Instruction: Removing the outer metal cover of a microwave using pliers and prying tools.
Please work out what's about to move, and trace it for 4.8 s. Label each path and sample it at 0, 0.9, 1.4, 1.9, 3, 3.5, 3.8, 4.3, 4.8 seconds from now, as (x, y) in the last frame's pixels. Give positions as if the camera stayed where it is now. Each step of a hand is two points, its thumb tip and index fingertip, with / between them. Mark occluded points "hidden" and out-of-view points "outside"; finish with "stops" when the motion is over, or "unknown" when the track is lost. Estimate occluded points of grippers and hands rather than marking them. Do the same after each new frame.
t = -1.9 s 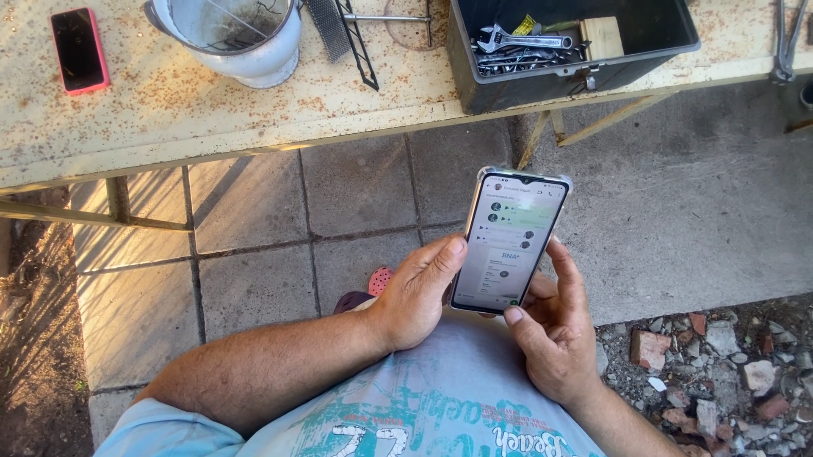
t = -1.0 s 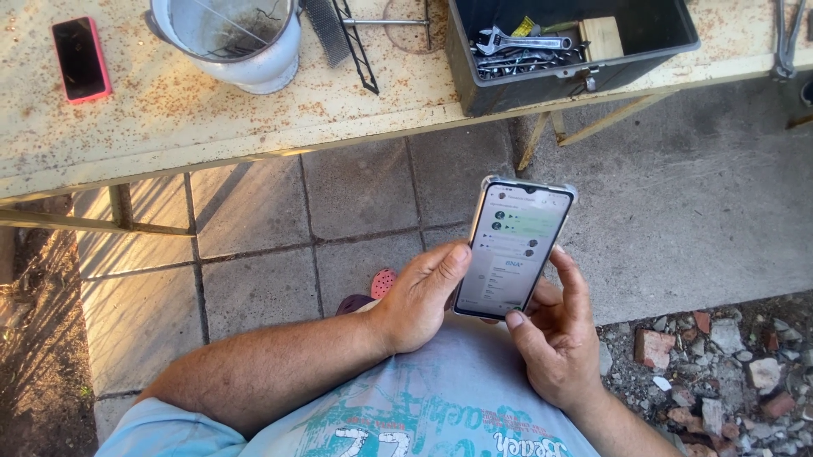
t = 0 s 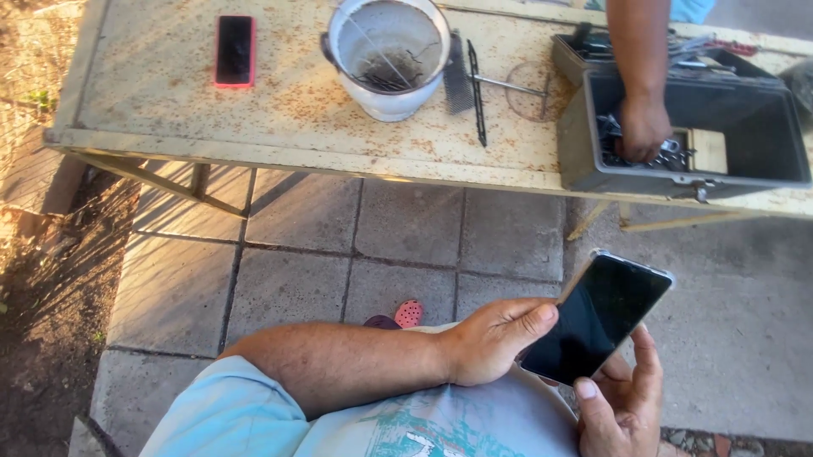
smartphone in a clear case: (594, 320) (364, 202) (287, 115) (286, 93) (321, 112) stops
left hand: (553, 308)/(573, 338) (316, 206)/(356, 203) (262, 105)/(272, 109) (270, 68)/(272, 99) (553, 221)/(543, 211) (645, 181)/(628, 185) (660, 168)/(632, 157) (645, 144)/(614, 140) (648, 145)/(616, 143)
right hand: (583, 386)/(639, 323) (529, 284)/(520, 252) (502, 229)/(504, 226) (522, 304)/(525, 304) (730, 230)/(714, 222) (802, 146)/(793, 145) (767, 151)/(769, 157) outside (765, 154)/(740, 147)

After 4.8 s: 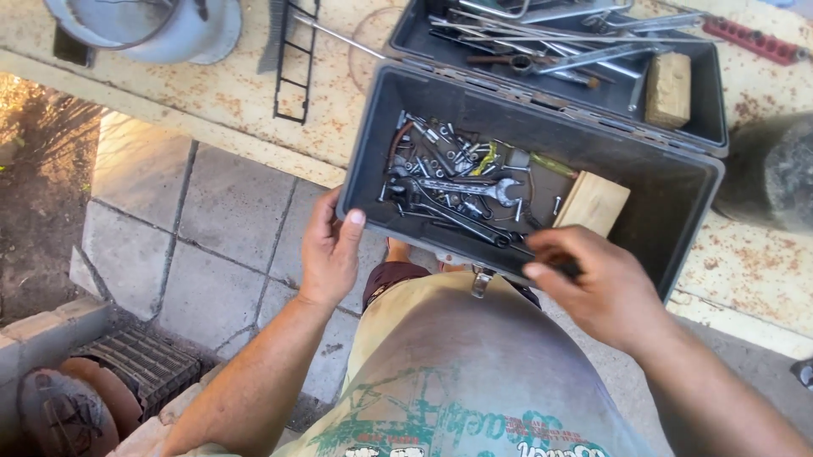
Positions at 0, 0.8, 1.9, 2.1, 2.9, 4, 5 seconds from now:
bunch of steel wrenches: (460, 199) (456, 194) (539, 25) (516, 32) (572, 42) stops
black spiral drill bit: (525, 239) (525, 239) (525, 239) (525, 239) (525, 239) (566, 237) (520, 175)
left hand: (358, 214)/(354, 190) (344, 209)/(336, 185) (339, 211)/(341, 180) (338, 209)/(341, 179) (342, 203)/(344, 174) (344, 201)/(346, 172) (348, 206)/(341, 177)
right hand: (529, 272)/(530, 244) (451, 203)/(448, 183) (544, 46)/(555, 49) (539, 57)/(541, 27) (491, 106)/(487, 100) (517, 186)/(537, 180) (420, 202)/(393, 168)

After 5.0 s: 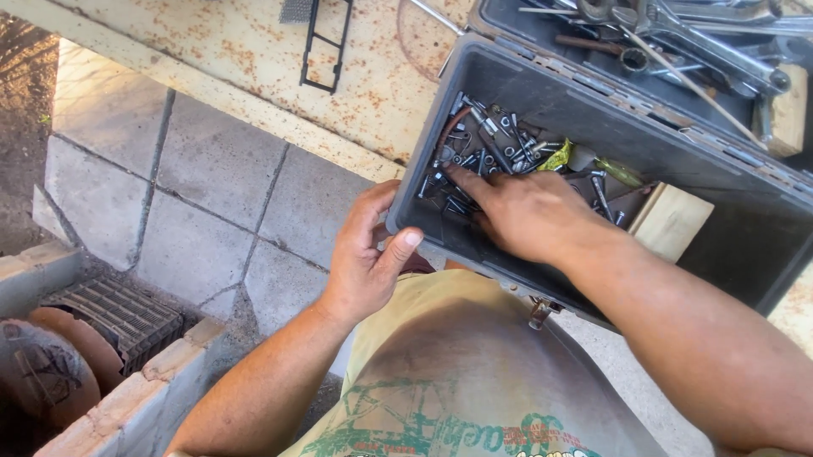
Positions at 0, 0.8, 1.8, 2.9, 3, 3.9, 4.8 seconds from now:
small yellow glue tube: (555, 157) (555, 157) (555, 157) (555, 157) (555, 157) (555, 157) (572, 178)
right hand: (485, 219)/(455, 173) (484, 210)/(463, 175) (485, 222)/(482, 193) (478, 195)/(489, 139) (463, 209)/(460, 166) (503, 221)/(523, 165) (566, 224)/(578, 181)

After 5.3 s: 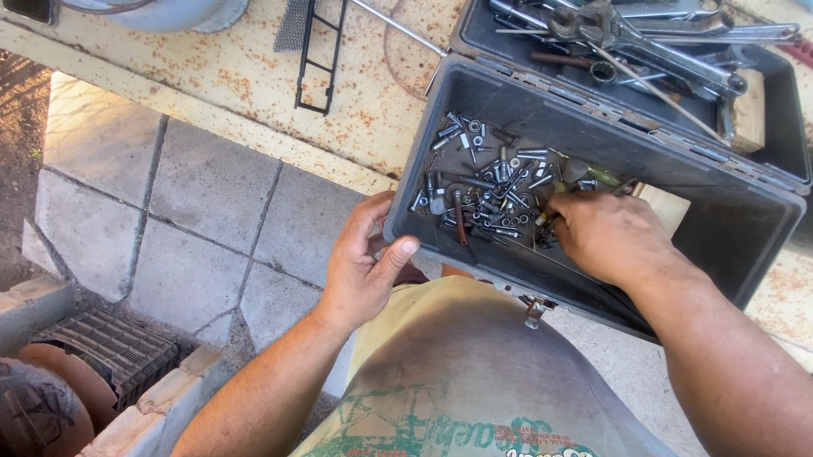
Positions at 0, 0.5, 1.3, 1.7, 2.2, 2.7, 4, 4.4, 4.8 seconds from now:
flat pale wooden block: (662, 208) (662, 208) (662, 208) (662, 208) (662, 208) (662, 208) (649, 224) (609, 196) (477, 155)
left hand: (410, 243)/(401, 200) (413, 243)/(405, 200) (425, 242)/(393, 191) (596, 256)/(618, 224) (552, 210)/(549, 201) (615, 231)/(618, 229) (667, 250)/(688, 236) (631, 222)/(669, 209) (504, 202)/(491, 192)
right hand: (559, 222)/(559, 222) (528, 266)/(510, 189) (579, 315)/(572, 280) (632, 345)/(659, 332) (653, 353)/(675, 345) (660, 353)/(675, 348) (660, 357)/(681, 352) (666, 358)/(677, 350) (719, 385)/(708, 372)

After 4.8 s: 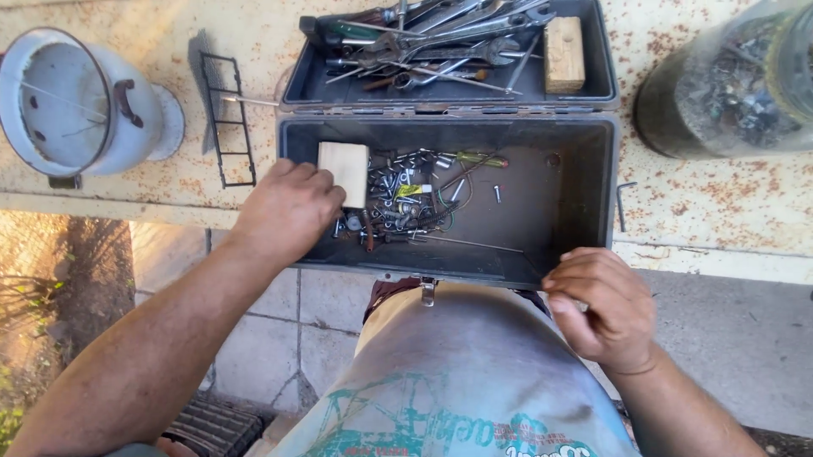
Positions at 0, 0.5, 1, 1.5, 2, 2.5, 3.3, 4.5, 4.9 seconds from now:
flat pale wooden block: (343, 173) (350, 166) (350, 166) (350, 166) (350, 166) (350, 166) (348, 170) (335, 160) (319, 158)
left hand: (342, 201)/(332, 197) (402, 205)/(415, 205) (417, 187)/(409, 175) (397, 213)/(401, 202) (386, 191)/(404, 182) (381, 189)/(408, 180) (373, 223)/(360, 242) (334, 192)/(334, 192) (327, 185)/(324, 186)
right hand: (545, 302)/(541, 293) (533, 277)/(541, 284) (517, 269)/(527, 277) (506, 265)/(520, 272) (502, 260)/(518, 268) (503, 261)/(518, 269) (501, 260)/(517, 270) (500, 263)/(506, 256) (395, 231)/(362, 189)

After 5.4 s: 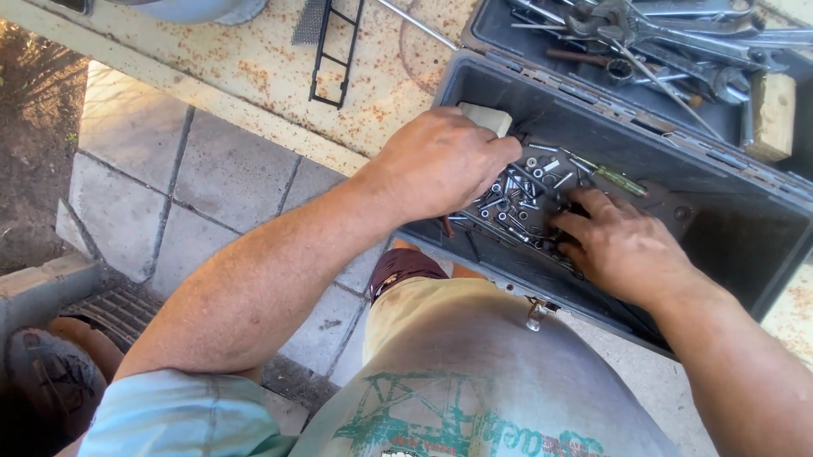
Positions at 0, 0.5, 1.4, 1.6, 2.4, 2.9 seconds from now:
flat pale wooden block: (485, 122) (488, 120) (495, 121) (495, 121) (499, 119) (503, 122)
left hand: (502, 160)/(491, 165) (498, 162)/(499, 160) (507, 161)/(497, 162) (508, 161)/(499, 161) (509, 163)/(513, 156) (511, 169)/(513, 165)
right hand: (563, 252)/(551, 221) (579, 234)/(581, 221) (595, 235)/(593, 219) (591, 234)/(591, 219) (584, 232)/(585, 217) (585, 232)/(579, 228)

